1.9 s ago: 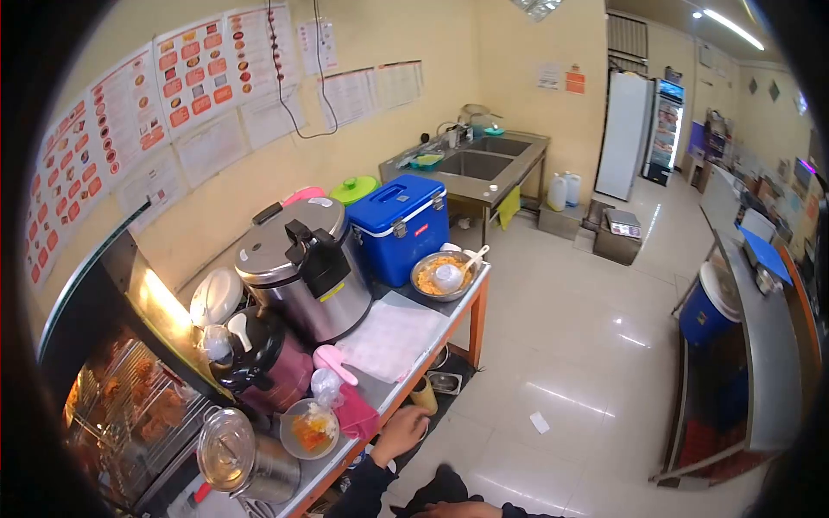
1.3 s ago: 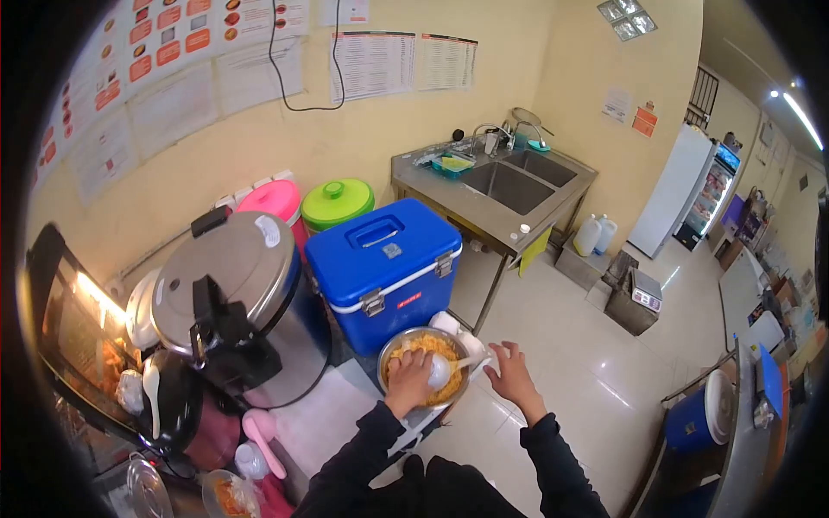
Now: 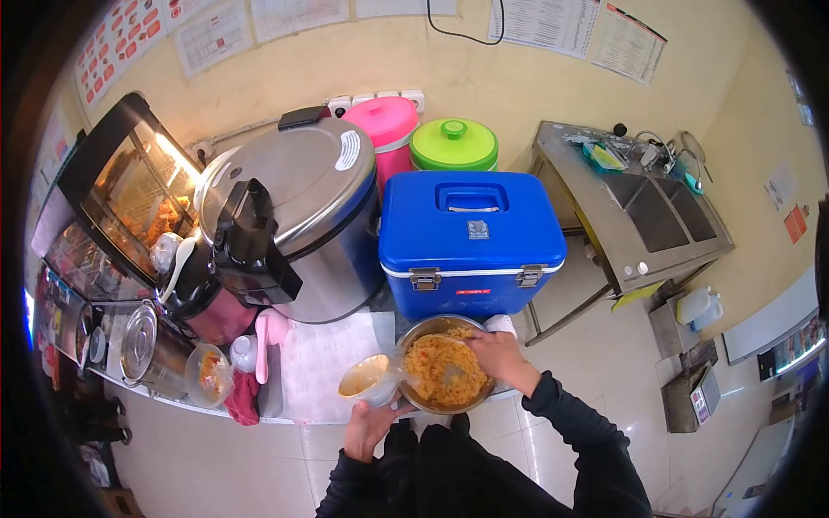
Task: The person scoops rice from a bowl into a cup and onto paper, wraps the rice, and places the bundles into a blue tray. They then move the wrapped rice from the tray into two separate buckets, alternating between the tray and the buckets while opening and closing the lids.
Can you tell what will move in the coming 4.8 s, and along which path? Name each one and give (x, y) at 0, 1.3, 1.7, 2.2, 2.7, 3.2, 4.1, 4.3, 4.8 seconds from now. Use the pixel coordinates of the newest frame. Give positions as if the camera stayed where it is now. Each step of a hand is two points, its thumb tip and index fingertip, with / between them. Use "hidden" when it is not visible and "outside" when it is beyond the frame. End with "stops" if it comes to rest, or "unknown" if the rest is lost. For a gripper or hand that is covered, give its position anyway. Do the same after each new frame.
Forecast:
white plastic-wrapped cup: (370, 381) (384, 395) (388, 399) (379, 388) (385, 387) (382, 383) (429, 371) (430, 379) (383, 385)
cream rice paddle: (460, 337) (474, 345) (468, 373) (466, 372) (449, 388) (454, 396) (465, 350) (452, 368) (453, 367)
left hand: (361, 403)/(386, 370) (380, 415)/(399, 383) (383, 419)/(400, 383) (365, 405)/(391, 376) (377, 405)/(403, 367) (378, 401)/(399, 367) (450, 388)/(407, 353) (450, 394)/(409, 356) (407, 405)/(383, 376)
right hand: (481, 350)/(470, 339) (503, 369)/(496, 357) (490, 412)/(487, 398) (507, 404)/(491, 387) (482, 414)/(472, 404) (480, 404)/(473, 397) (513, 392)/(503, 373) (503, 379)/(495, 368) (481, 384)/(473, 373)

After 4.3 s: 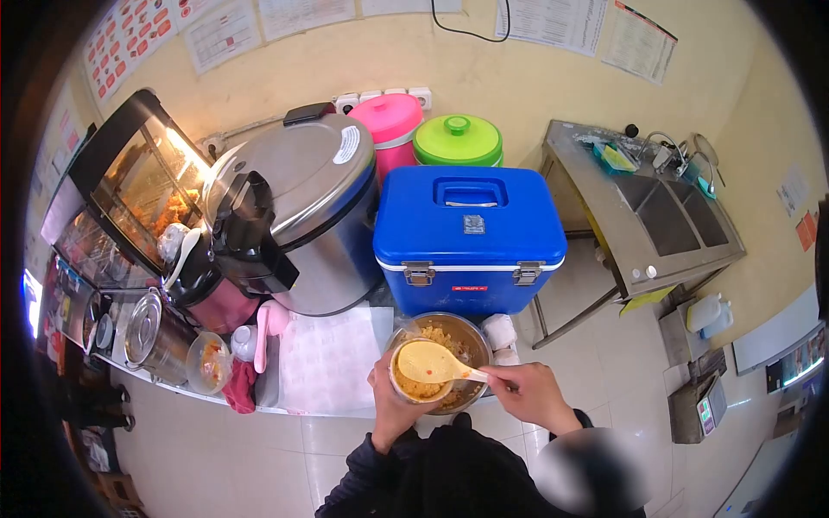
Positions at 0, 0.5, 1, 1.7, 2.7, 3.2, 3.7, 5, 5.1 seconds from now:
white plastic-wrapped cup: (421, 376) (374, 379) (377, 376) (377, 368) (414, 369) stops
cream rice paddle: (440, 365) (446, 365) (423, 387) (460, 367) (443, 367) (442, 358) (430, 382) (428, 372) (428, 371)
left hand: (439, 392)/(399, 351) (396, 400)/(375, 371) (393, 395)/(383, 369) (396, 390)/(361, 346) (439, 386)/(394, 352) (428, 393)/(398, 353) (427, 397)/(391, 356) (427, 380)/(381, 359) (429, 380)/(388, 356)
right hand: (492, 379)/(484, 368) (474, 384)/(466, 372) (447, 418)/(443, 410) (497, 397)/(493, 384) (473, 403)/(477, 395) (481, 382)/(482, 380) (470, 398)/(471, 398) (459, 400)/(461, 402) (458, 398)/(460, 398)

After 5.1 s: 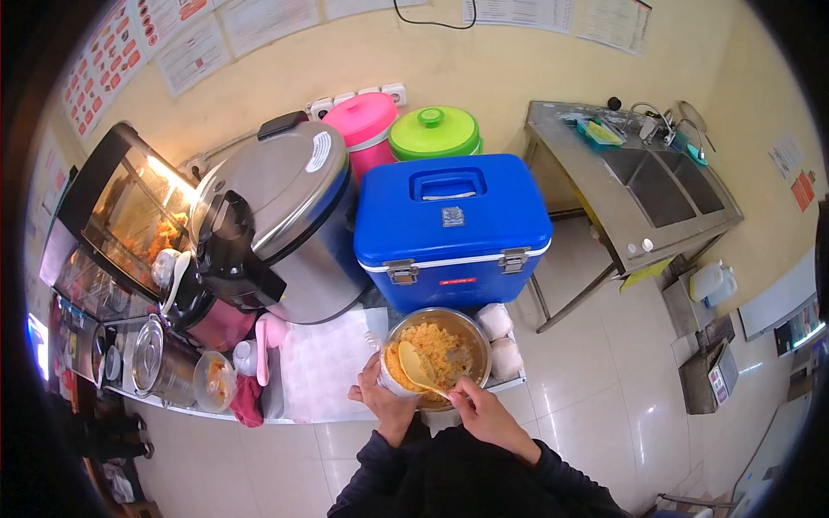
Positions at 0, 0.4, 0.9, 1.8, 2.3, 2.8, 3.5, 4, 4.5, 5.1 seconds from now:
white plastic-wrapped cup: (403, 369) (408, 378) (400, 378) (367, 377) (368, 372) (407, 359) (409, 369) (407, 373) (390, 381) (353, 399)
cream rice paddle: (421, 369) (419, 380) (433, 367) (436, 377) (444, 349) (455, 335) (419, 366) (424, 370) (454, 353) (422, 377)
left hand: (425, 377)/(380, 358) (430, 393)/(384, 358) (422, 397)/(374, 362) (397, 390)/(341, 369) (398, 387)/(344, 363) (436, 375)/(380, 350) (430, 389)/(382, 354) (427, 390)/(379, 357) (416, 394)/(359, 371) (375, 415)/(322, 381)
right hand: (454, 394)/(457, 394) (464, 393)/(469, 390) (472, 386)/(473, 386) (470, 386)/(463, 373) (481, 374)/(483, 364) (493, 371)/(492, 365) (458, 389)/(464, 386) (468, 388)/(474, 385) (489, 379)/(496, 373) (377, 376)/(355, 383)

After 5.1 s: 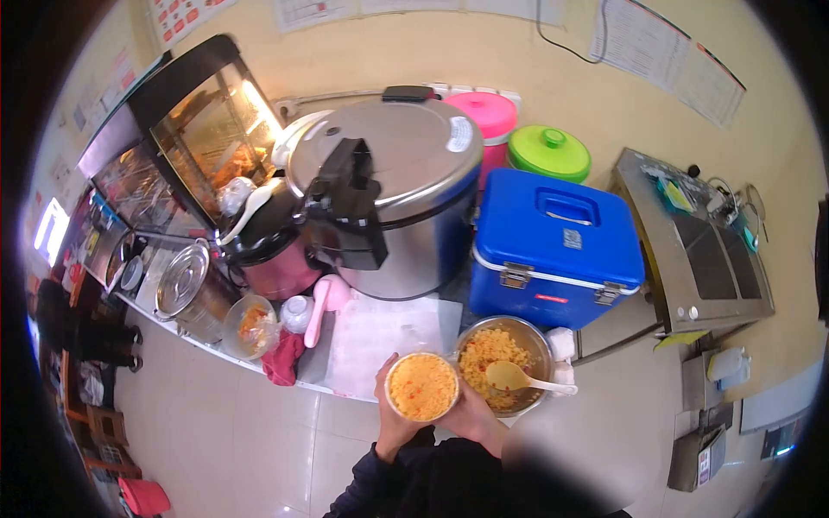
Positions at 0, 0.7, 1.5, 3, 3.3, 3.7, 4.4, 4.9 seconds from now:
white plastic-wrapped cup: (422, 387) (389, 360) (502, 366) (505, 373) stops
white paper rice wrapper: (386, 343) (386, 343) (395, 352) (385, 354) (391, 350) (387, 353) (387, 361) (379, 366)
left hand: (444, 407)/(397, 361) (381, 422)/(361, 393) (368, 394)/(367, 389) (333, 341)/(330, 341) (366, 333)/(360, 313) (362, 336)/(354, 313) (360, 338)/(354, 310) (374, 397)/(380, 379)
right hand: (454, 369)/(428, 371) (382, 372)/(383, 338) (473, 372)/(502, 345) (387, 398)/(376, 376) (387, 387)/(379, 366) (389, 341)/(385, 322) (388, 337)/(386, 329) (388, 356)/(384, 351)

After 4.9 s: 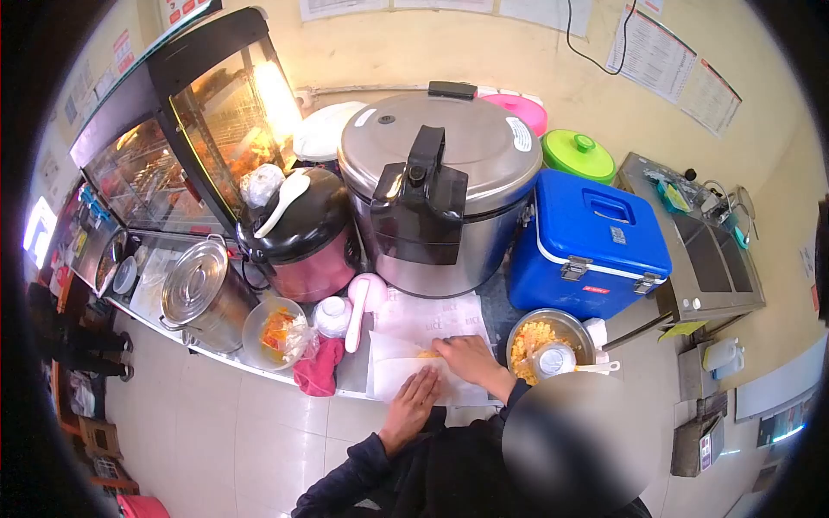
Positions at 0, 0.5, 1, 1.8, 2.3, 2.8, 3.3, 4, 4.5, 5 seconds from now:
white paper rice wrapper: (426, 366) (430, 375) (434, 376) (432, 369) (434, 374) (425, 366) (440, 356) (549, 334) (576, 216) (580, 215)
left hand: (432, 398)/(439, 379) (427, 402)/(432, 387) (409, 397)/(413, 384) (410, 369)/(409, 349) (417, 395)/(412, 366) (432, 381)/(428, 350) (446, 384)/(469, 356) (545, 329)/(546, 311) (583, 236)/(575, 215) (546, 375)/(572, 342)
right hand: (445, 354)/(440, 350) (450, 394)/(440, 378) (475, 394)/(462, 380) (461, 358)/(459, 343) (458, 385)/(457, 377) (451, 377)/(445, 361) (442, 382)/(478, 332) (543, 355)/(556, 310) (588, 197)/(596, 204) (612, 354)/(620, 340)

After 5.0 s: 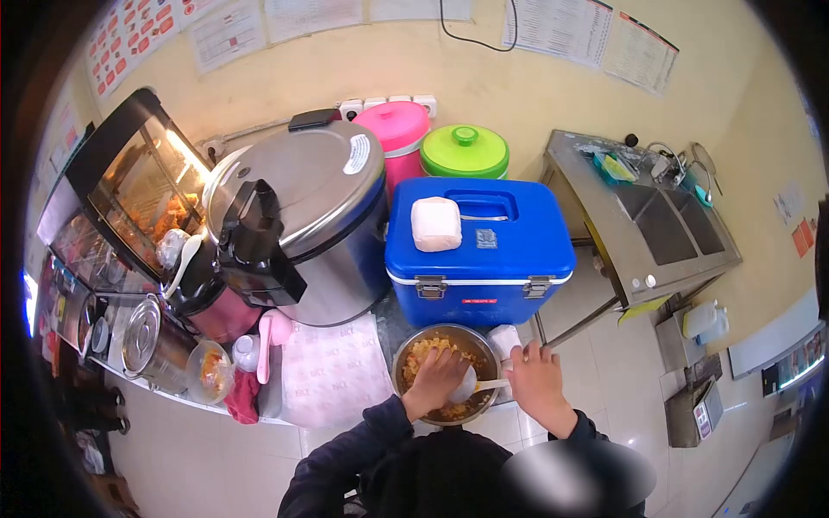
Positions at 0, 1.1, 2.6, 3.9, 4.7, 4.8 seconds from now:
white plastic-wrapped cup: (460, 382) (364, 378) (402, 379) (376, 395) (371, 381) (388, 376)
cream rice paddle: (487, 385) (454, 374) (473, 372) (446, 402) (481, 387) (489, 375)
left hand: (446, 393)/(466, 359) (345, 397)/(376, 366) (417, 403)/(385, 355) (382, 421)/(393, 387) (396, 408)/(371, 368) (415, 400)/(380, 359)
right hand: (507, 372)/(515, 355) (486, 389)/(474, 377) (504, 407)/(501, 395) (476, 430)/(471, 417) (518, 410)/(511, 404) (528, 404)/(520, 395)

